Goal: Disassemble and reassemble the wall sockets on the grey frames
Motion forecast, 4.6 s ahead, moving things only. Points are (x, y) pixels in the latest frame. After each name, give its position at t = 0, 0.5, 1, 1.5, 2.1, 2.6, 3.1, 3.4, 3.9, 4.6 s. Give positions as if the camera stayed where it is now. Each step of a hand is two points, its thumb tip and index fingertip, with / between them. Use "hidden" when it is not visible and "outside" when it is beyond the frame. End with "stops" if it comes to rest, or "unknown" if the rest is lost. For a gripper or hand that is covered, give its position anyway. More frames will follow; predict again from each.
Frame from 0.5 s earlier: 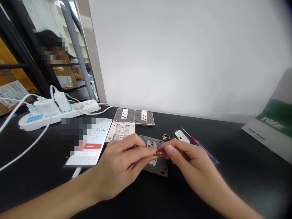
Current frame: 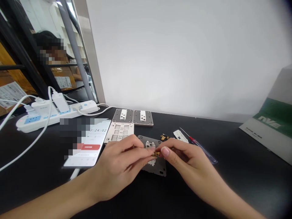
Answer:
left hand: (148, 156)/(156, 151) (149, 154)/(157, 148) (147, 154)/(155, 148) (149, 158)/(157, 152) (148, 156)/(155, 150) (148, 155)/(157, 149) (149, 156)/(157, 149) (148, 156)/(158, 149) (158, 172)/(158, 148) (179, 145)/(176, 141)
right hand: (160, 149)/(159, 159) (160, 151)/(158, 157) (158, 153)/(154, 153) (158, 149)/(160, 164) (159, 154)/(156, 154) (158, 152)/(158, 162) (159, 148)/(162, 165) (156, 155)/(151, 156) (182, 137)/(180, 137) (189, 137)/(187, 138)

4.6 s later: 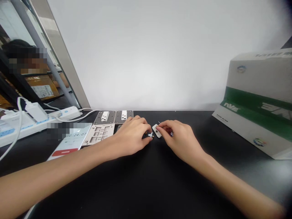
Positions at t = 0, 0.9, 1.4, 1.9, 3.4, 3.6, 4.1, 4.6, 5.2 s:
brass socket contact clip: hidden hidden (100, 153) hidden (117, 146) (115, 145) (114, 144) (112, 146) (114, 148)
brass screw terminal: hidden hidden (136, 145) (137, 148) (120, 146) (120, 144) (117, 144) (116, 146) (117, 147)
left hand: (151, 137)/(150, 134) (103, 144)/(103, 149) (72, 138)/(73, 130) (91, 152)/(94, 150) (112, 147)/(118, 147) (105, 148)/(115, 147) (111, 142)/(116, 153) (111, 142)/(112, 160) (111, 143)/(113, 160)
right hand: (159, 128)/(159, 130) (151, 135)/(150, 134) (139, 152)/(140, 145) (139, 155)/(139, 148) (119, 143)/(117, 149) (121, 140)/(118, 148) (117, 143)/(116, 151) (115, 147)/(116, 155) (118, 151)/(114, 148)

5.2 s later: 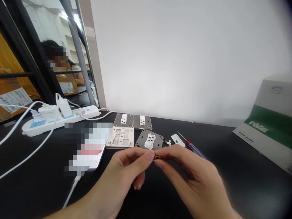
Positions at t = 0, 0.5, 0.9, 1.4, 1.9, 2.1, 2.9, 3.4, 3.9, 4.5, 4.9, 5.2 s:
red and blue screwdriver: (194, 149) (194, 149) (194, 149) (194, 149) (194, 149) (194, 149) (203, 131) (176, 157) (176, 164) (179, 159) (195, 141) (194, 145)
brass socket contact clip: (155, 157) (157, 160) (157, 159) (157, 158) (155, 157) (157, 159) (144, 150) (144, 152) (144, 156) (147, 153) (142, 147) (142, 143)
brass screw terminal: (158, 157) (160, 161) (160, 160) (159, 158) (157, 158) (155, 156) (146, 151) (146, 152) (146, 157) (149, 153) (144, 146) hidden
left hand: (155, 152)/(154, 169) (158, 154)/(158, 165) (160, 157)/(157, 164) (157, 154)/(155, 166) (156, 153)/(154, 165) (160, 157)/(157, 165) (145, 153)/(145, 154) (147, 151)/(145, 153) (143, 155)/(146, 155) (143, 155)/(148, 152) (146, 149)/(144, 149) (145, 143)/(144, 151)
right hand: (159, 160)/(155, 158) (162, 165)/(160, 163) (161, 165)/(158, 162) (162, 163)/(158, 161) (164, 164)/(159, 160) (163, 165)/(157, 164) (197, 141)/(192, 133) (179, 164)/(170, 152) (179, 169)/(171, 162) (179, 163)/(176, 160) (192, 141)/(193, 142) (191, 142)/(193, 143)

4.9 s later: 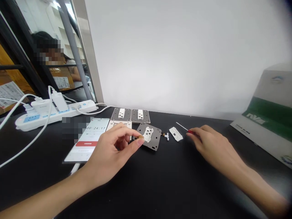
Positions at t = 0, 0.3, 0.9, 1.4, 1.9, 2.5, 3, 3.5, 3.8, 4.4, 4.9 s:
grey socket frame with white insert: (148, 135) (148, 135) (148, 135) (148, 135) (148, 136) (151, 159) (152, 163) (152, 163) (153, 163) (153, 163) (151, 159)
red and blue screwdriver: (193, 133) (192, 136) (193, 139) stops
brass socket contact clip: (139, 138) (138, 135) (144, 143) (146, 145) (161, 133) hidden hidden (150, 152) (153, 152) (153, 154) (149, 138)
left hand: (143, 140)/(141, 140) (141, 134)/(142, 142) (147, 142)/(149, 150) (146, 147)/(149, 155) (144, 146)/(149, 138) (153, 175)/(151, 156) (157, 185)/(149, 134) (156, 189)/(151, 139) (155, 186)/(151, 140) (157, 189)/(151, 142) (151, 178)/(151, 138)
right hand: (190, 133)/(191, 134) (188, 134)/(191, 135) (152, 147)/(145, 145) (156, 146)/(148, 146) (164, 135)/(159, 132) (159, 141)/(152, 142) (155, 150)/(148, 152) (158, 155)/(150, 154) (161, 153)/(152, 152) (161, 158)/(157, 162) (178, 139)/(164, 137)

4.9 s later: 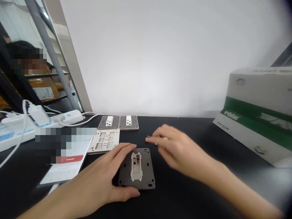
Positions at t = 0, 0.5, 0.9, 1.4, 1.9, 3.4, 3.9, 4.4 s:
grey socket frame with white insert: (136, 167) (133, 158) (133, 158) (131, 152) (130, 148) stops
brass socket contact clip: (150, 138) (150, 138) (151, 139) (148, 139) (138, 154) (131, 156) (131, 153) (130, 157)
brass screw terminal: (147, 140) (147, 140) (147, 140) hidden hidden (148, 139) (140, 147) (133, 155)
left hand: (135, 188)/(136, 145) (131, 176)/(132, 143) (131, 177)/(134, 144) (131, 169)/(132, 138) (126, 155)/(137, 144) (128, 155)/(134, 154) (126, 152)/(132, 149) (127, 154)/(132, 154)
right hand: (161, 144)/(149, 143) (156, 141)/(152, 138) (155, 140)/(148, 136) (148, 139)/(144, 138) (132, 153)/(129, 162) (154, 140)/(152, 141) (145, 149)/(140, 149) (137, 158)/(133, 157)

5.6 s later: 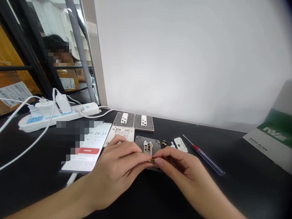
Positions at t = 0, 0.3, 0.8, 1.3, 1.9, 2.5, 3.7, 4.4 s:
brass socket contact clip: (151, 161) (154, 165) (154, 161) (155, 163) (155, 164) (153, 163) (153, 164) (153, 167)
left hand: (147, 159)/(154, 158) (149, 161)/(154, 164) (151, 160)/(156, 157) (151, 161)/(155, 160) (153, 163)/(157, 161) (150, 162)/(153, 161) (150, 164)/(154, 163) (150, 166)/(155, 165)
right hand: (156, 160)/(153, 163) (160, 160)/(163, 175) (162, 159)/(156, 155) (161, 154)/(160, 169) (159, 158)/(159, 172) (157, 160)/(155, 166) (157, 160)/(157, 169) (157, 161)/(157, 174)

